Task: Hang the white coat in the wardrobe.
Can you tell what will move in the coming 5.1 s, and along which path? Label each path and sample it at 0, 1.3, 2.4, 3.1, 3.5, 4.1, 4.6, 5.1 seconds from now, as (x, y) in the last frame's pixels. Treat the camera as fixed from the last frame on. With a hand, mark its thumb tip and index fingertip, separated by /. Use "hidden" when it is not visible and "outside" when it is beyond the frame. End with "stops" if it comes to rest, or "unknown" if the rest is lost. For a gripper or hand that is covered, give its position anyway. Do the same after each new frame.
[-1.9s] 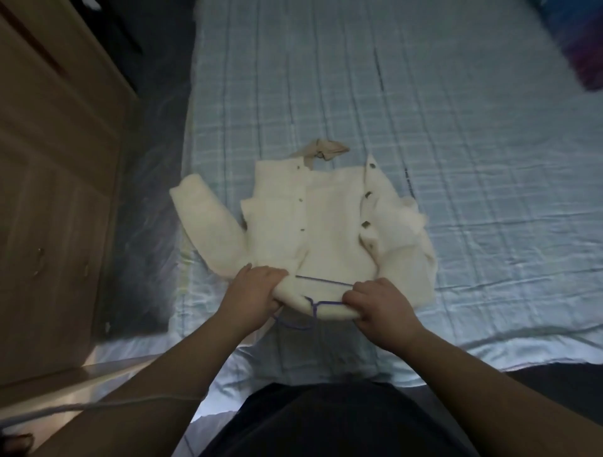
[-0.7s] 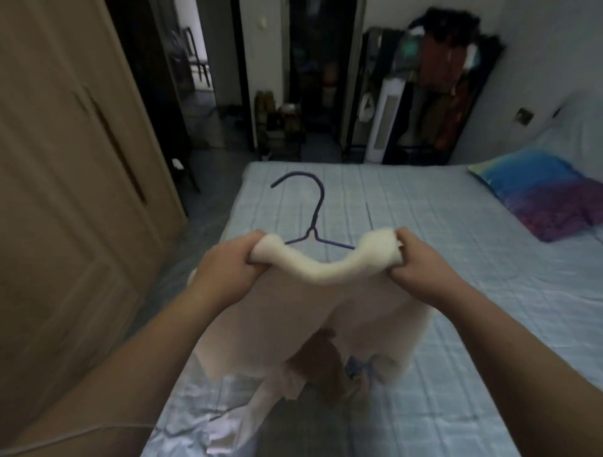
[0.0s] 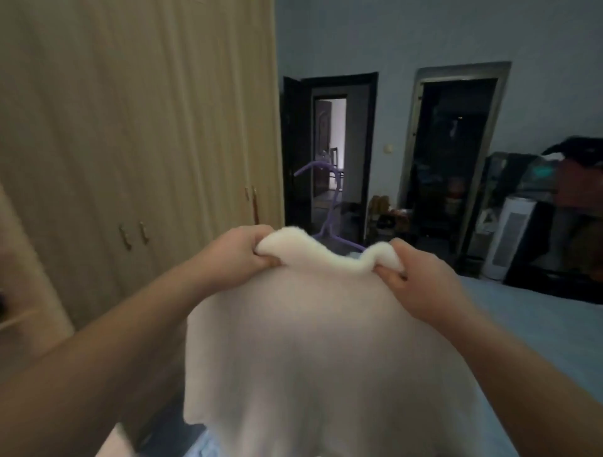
white coat: (325, 353) hidden outside outside outside outside hidden outside
purple clothes hanger: (329, 228) outside outside outside outside outside hidden hidden
right hand: (374, 267)/(386, 261) outside outside outside outside outside unknown

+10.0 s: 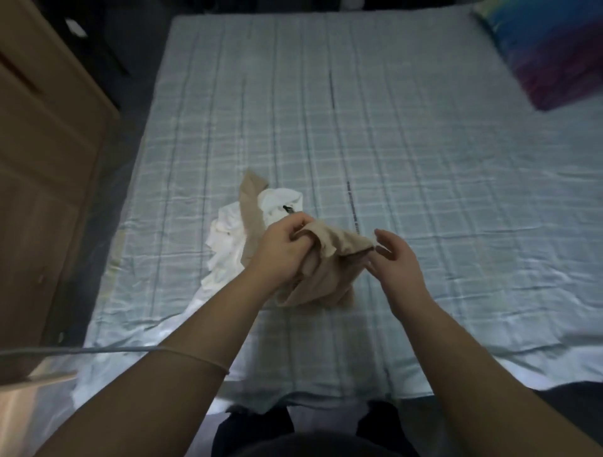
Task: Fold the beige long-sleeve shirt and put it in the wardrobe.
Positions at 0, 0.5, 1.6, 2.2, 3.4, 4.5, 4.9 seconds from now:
beige long-sleeve shirt: (320, 264) (486, 317) outside outside (504, 279) (429, 237) (437, 233)
left hand: (310, 235)/(319, 237) (558, 253)/(557, 252) outside outside (431, 192)/(433, 193) (390, 181)/(386, 172) (415, 186)/(413, 170)
right hand: (366, 252)/(373, 233) (559, 268)/(569, 275) outside outside (537, 182)/(543, 192) (457, 170)/(462, 169) (443, 185)/(443, 172)

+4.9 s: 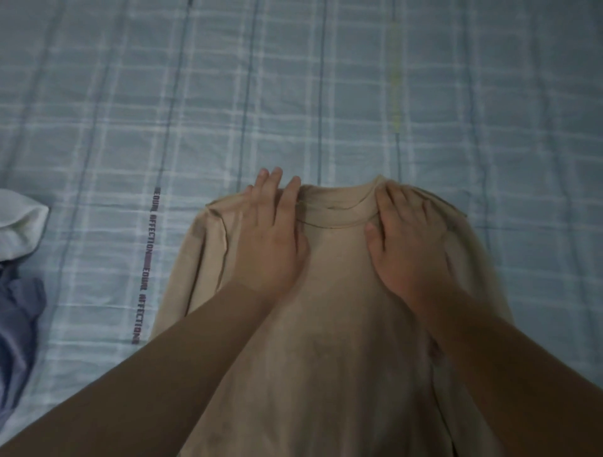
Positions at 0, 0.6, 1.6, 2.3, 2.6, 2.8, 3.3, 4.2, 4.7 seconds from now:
beige long-sleeve shirt: (330, 339) (333, 336) (319, 375) (323, 397) (320, 389) (321, 387) (313, 396) outside outside
left hand: (292, 223)/(291, 182) (309, 233)/(295, 191) outside outside outside outside outside outside outside
right hand: (373, 223)/(385, 188) (361, 226)/(379, 185) outside outside outside outside outside outside/(87, 422) (13, 429)/(19, 372)

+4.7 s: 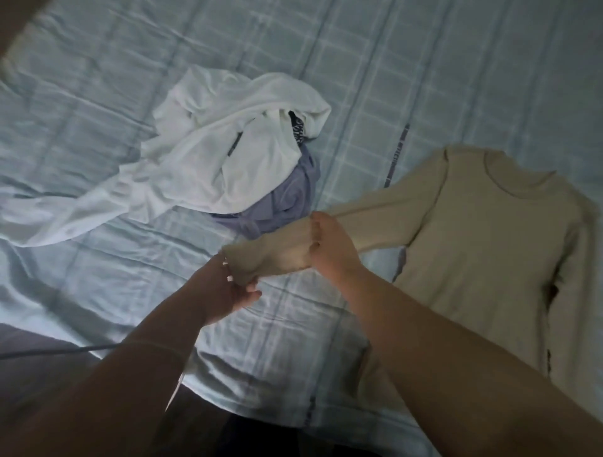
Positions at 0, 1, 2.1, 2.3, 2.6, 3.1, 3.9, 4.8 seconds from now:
beige long-sleeve shirt: (476, 283) (451, 276) (503, 296) (489, 290) (483, 290) (469, 293) (509, 293) (570, 303)
left hand: (240, 254)/(252, 266) (215, 236)/(226, 231) (522, 251)/(525, 233) (546, 248)/(542, 221) (535, 253)/(535, 229) (566, 333)/(575, 311) outside outside
right hand: (319, 243)/(315, 213) (276, 238)/(289, 207) (548, 223)/(538, 225) (596, 225)/(580, 223) (595, 254)/(585, 244) (593, 378)/(594, 366) outside outside

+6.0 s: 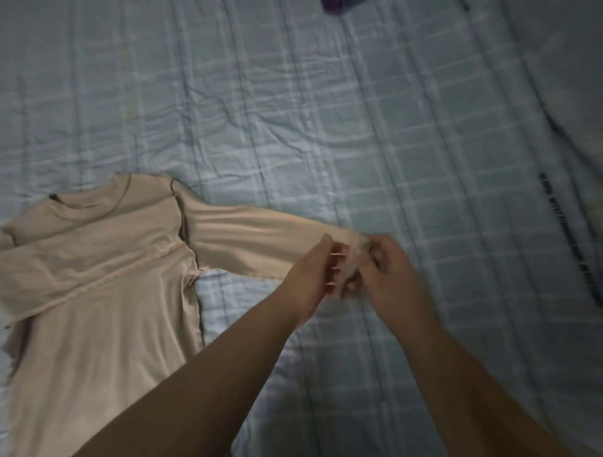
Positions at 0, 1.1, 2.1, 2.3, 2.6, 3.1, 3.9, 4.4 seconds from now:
beige long-sleeve shirt: (108, 320) (90, 324) (107, 329) (104, 334) (100, 340) (122, 366) (35, 370) (87, 307)
left hand: (330, 238)/(356, 256) outside (7, 435)/(4, 414) outside outside outside outside outside
right hand: (357, 253)/(355, 249) (19, 281)/(31, 248) (157, 390)/(164, 353) (188, 429)/(206, 391) (215, 434)/(225, 432) outside (146, 374)/(139, 377) (143, 224)/(143, 227)

